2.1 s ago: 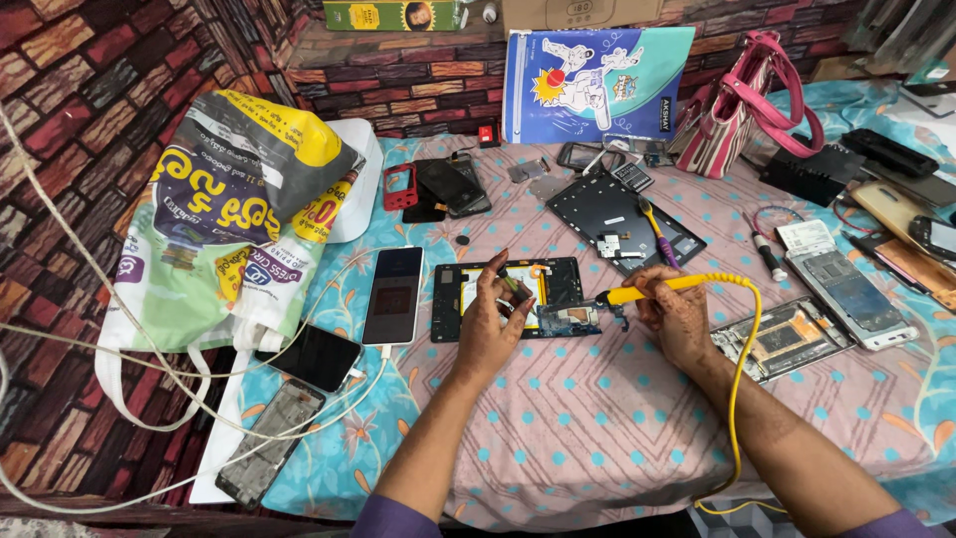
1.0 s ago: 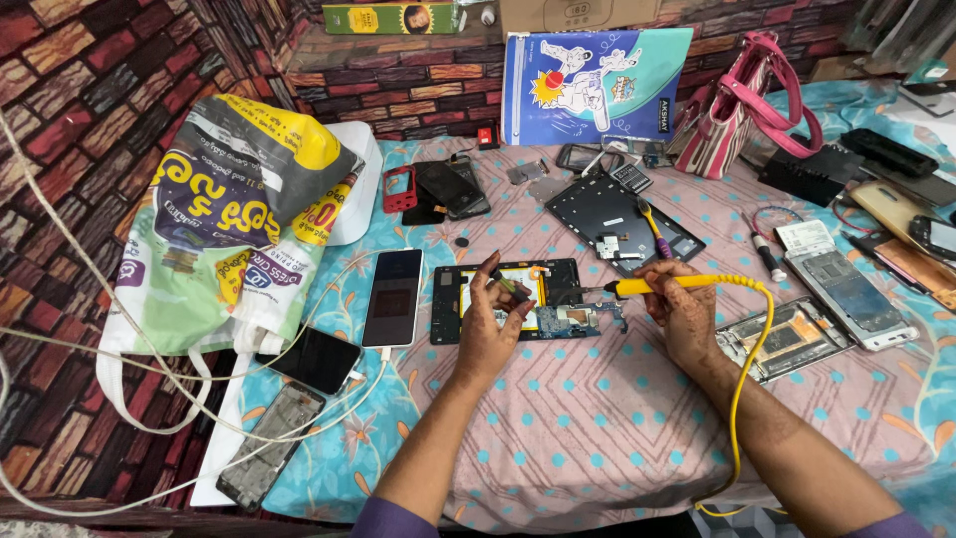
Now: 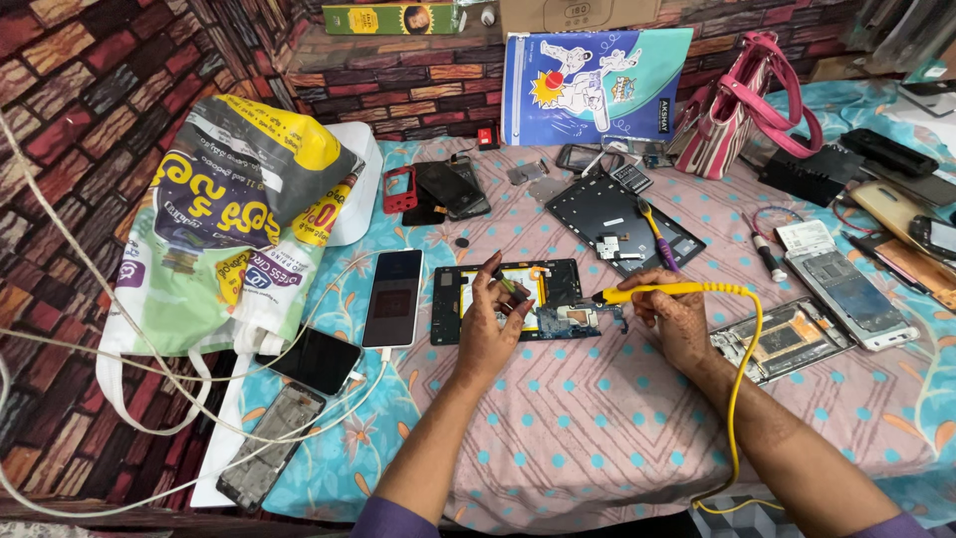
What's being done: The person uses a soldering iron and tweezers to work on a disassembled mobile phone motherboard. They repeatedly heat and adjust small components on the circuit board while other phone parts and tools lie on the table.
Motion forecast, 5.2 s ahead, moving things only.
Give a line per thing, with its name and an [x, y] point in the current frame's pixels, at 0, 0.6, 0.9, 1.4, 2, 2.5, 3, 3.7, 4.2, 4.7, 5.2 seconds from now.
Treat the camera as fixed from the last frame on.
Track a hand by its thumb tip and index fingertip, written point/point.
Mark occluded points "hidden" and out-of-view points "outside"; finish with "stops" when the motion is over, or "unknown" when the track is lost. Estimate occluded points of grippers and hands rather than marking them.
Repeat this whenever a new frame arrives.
yellow soldering iron: [630, 294] [630, 298] [629, 295] [628, 295] [628, 298] [634, 284] [635, 274] [636, 285] stops
right hand: [647, 293]/[627, 288] [647, 297]/[626, 292] [646, 297]/[626, 290] [644, 297]/[626, 291] [647, 298]/[627, 293] [647, 274]/[633, 278] [642, 277]/[637, 268] [645, 276]/[636, 279] stops

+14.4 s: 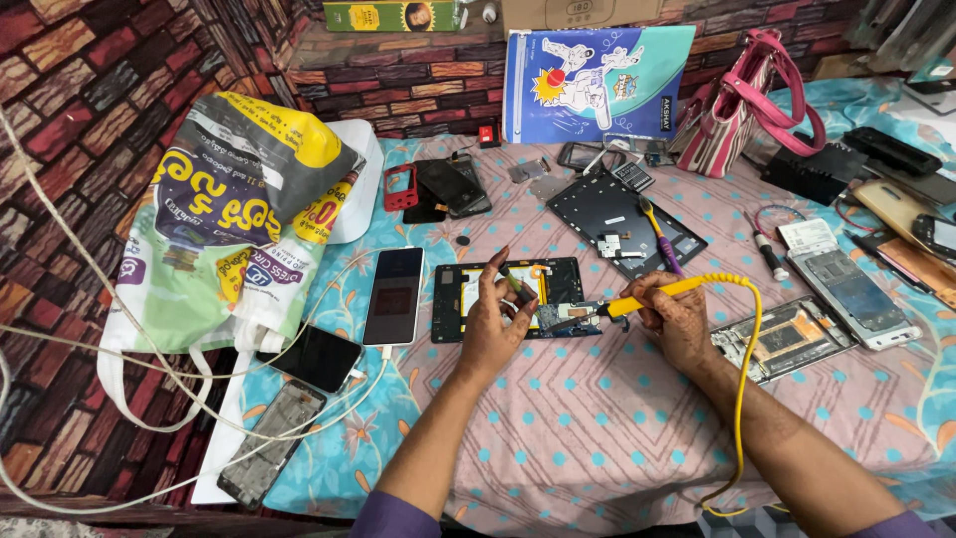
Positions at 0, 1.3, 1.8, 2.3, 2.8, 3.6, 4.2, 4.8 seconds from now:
left hand: [536, 305]/[501, 248] [530, 300]/[493, 248] [528, 299]/[488, 246] [527, 297]/[475, 244] [530, 298]/[480, 243] [529, 297]/[475, 243] [530, 298]/[483, 244] [532, 300]/[486, 245]
right hand: [649, 293]/[635, 294] [665, 284]/[645, 286] [666, 284]/[645, 284] [664, 285]/[642, 285] [666, 284]/[643, 284] [664, 283]/[645, 285] [659, 282]/[637, 288] [656, 286]/[641, 288]

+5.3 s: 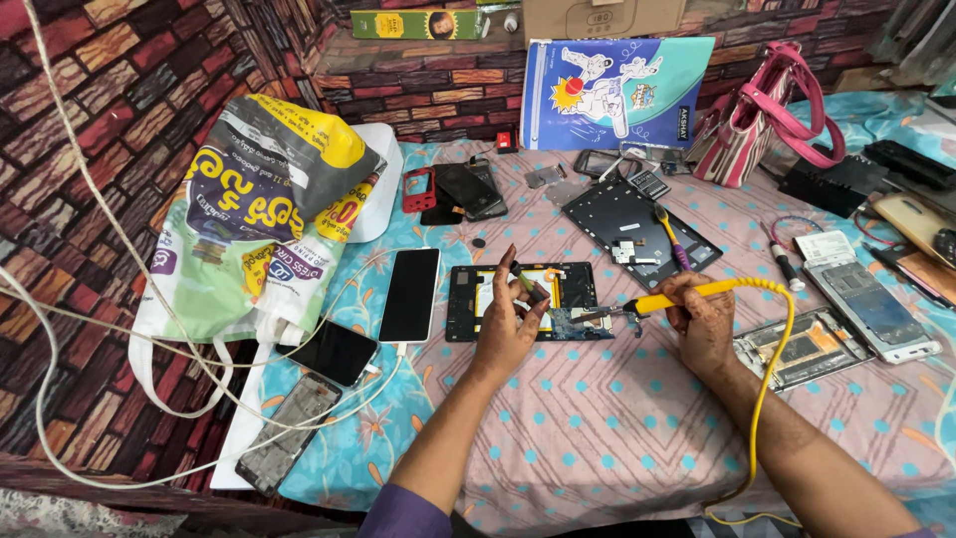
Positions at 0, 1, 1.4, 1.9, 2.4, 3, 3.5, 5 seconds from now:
yellow soldering iron: [662, 300] [673, 284] [664, 302] [662, 305] [662, 306] [662, 305] [674, 293] [655, 301]
right hand: [690, 293]/[668, 291] [707, 285]/[683, 276] [684, 306]/[665, 294] [688, 306]/[665, 298] [686, 307]/[665, 299] [687, 305]/[664, 298] [694, 287]/[683, 285] [662, 293]/[654, 293]

